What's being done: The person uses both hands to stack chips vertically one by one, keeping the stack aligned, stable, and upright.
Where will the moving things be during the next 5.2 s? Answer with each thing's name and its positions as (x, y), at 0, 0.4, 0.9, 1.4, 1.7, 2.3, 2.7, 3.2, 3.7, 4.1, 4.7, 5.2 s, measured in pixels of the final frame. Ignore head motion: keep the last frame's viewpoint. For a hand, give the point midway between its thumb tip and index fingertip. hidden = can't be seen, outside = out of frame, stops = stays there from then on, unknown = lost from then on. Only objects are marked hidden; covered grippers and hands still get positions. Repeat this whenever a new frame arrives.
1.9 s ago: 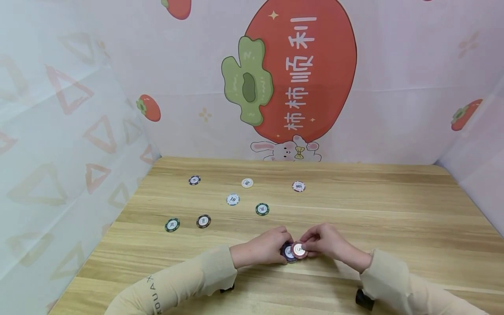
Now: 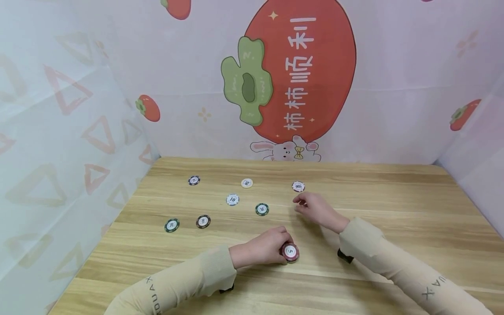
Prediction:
white poker chip marked 500: (298, 186) (298, 186) (297, 186) (297, 190) (298, 194) (301, 198) (304, 203) (306, 219) (307, 228) (304, 236) (299, 246) (294, 250)
right hand: (292, 206) (292, 197) (293, 188) (292, 190) (294, 193) (297, 196) (299, 200) (301, 214) (302, 222) (300, 231) (296, 242) (293, 248)

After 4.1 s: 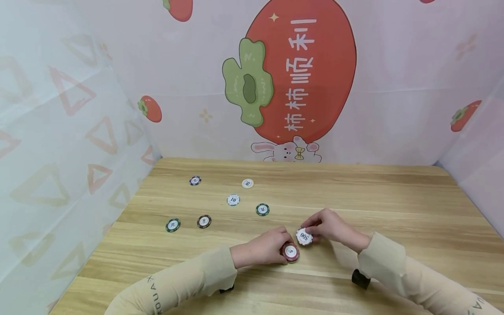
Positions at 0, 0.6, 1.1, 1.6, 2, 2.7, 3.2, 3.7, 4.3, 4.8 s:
white poker chip marked 500: (304, 236) (300, 246) (294, 250) stops
left hand: (287, 257) (287, 257) (287, 258) (287, 257) (286, 256) (276, 229) (268, 219) (264, 215) (262, 213) (261, 211)
right hand: (300, 232) (297, 242) (293, 248) (291, 248) (290, 248) (285, 256) stops

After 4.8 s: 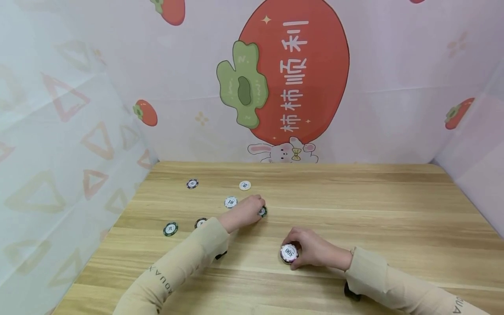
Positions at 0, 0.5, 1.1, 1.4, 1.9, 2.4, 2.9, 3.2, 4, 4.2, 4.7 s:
green poker chip marked 20: (262, 212) (260, 213) (259, 215) (261, 218) (264, 227) (272, 239) (277, 247) (280, 250) (286, 252) stops
left hand: (258, 213) (257, 213) (257, 212) (258, 217) (261, 226) (268, 237) (272, 244) (272, 247) (277, 252) stops

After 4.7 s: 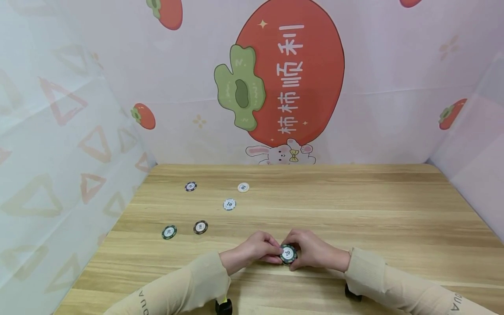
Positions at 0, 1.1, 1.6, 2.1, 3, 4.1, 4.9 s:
cream poker chip marked 50: (243, 187) (243, 187) (243, 187) hidden hidden (248, 196) (256, 208)
left hand: (279, 253) (268, 222) (261, 201) (252, 189) (245, 190) (244, 194) (253, 210)

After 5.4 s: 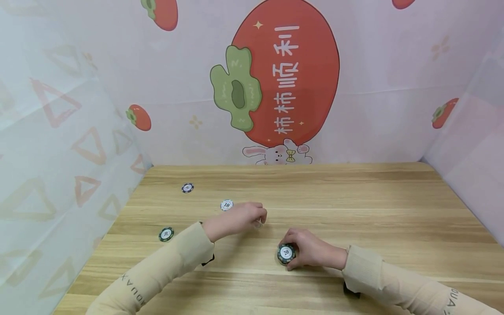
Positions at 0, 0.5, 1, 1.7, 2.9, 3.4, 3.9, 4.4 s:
cream poker chip marked 50: (257, 223) (263, 234) (269, 244) (277, 249) (286, 252) stops
left hand: (258, 226) (264, 235) (268, 240) (272, 246) (277, 251) (268, 238) (249, 221) (238, 210)

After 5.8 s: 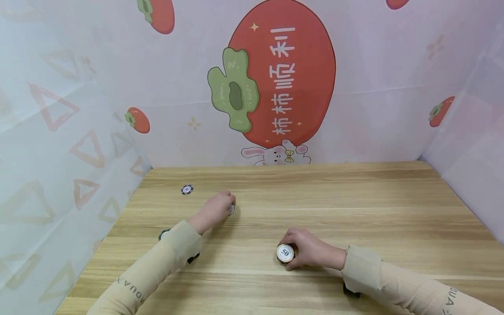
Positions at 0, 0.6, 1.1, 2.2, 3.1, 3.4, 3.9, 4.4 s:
white poker chip marked 10: (232, 209) (240, 215) (249, 221) (265, 235) (274, 248) (276, 251) (281, 253) (284, 253)
left hand: (228, 208) (237, 215) (246, 222) (264, 238) (271, 245) (271, 249) (274, 252) (275, 252)

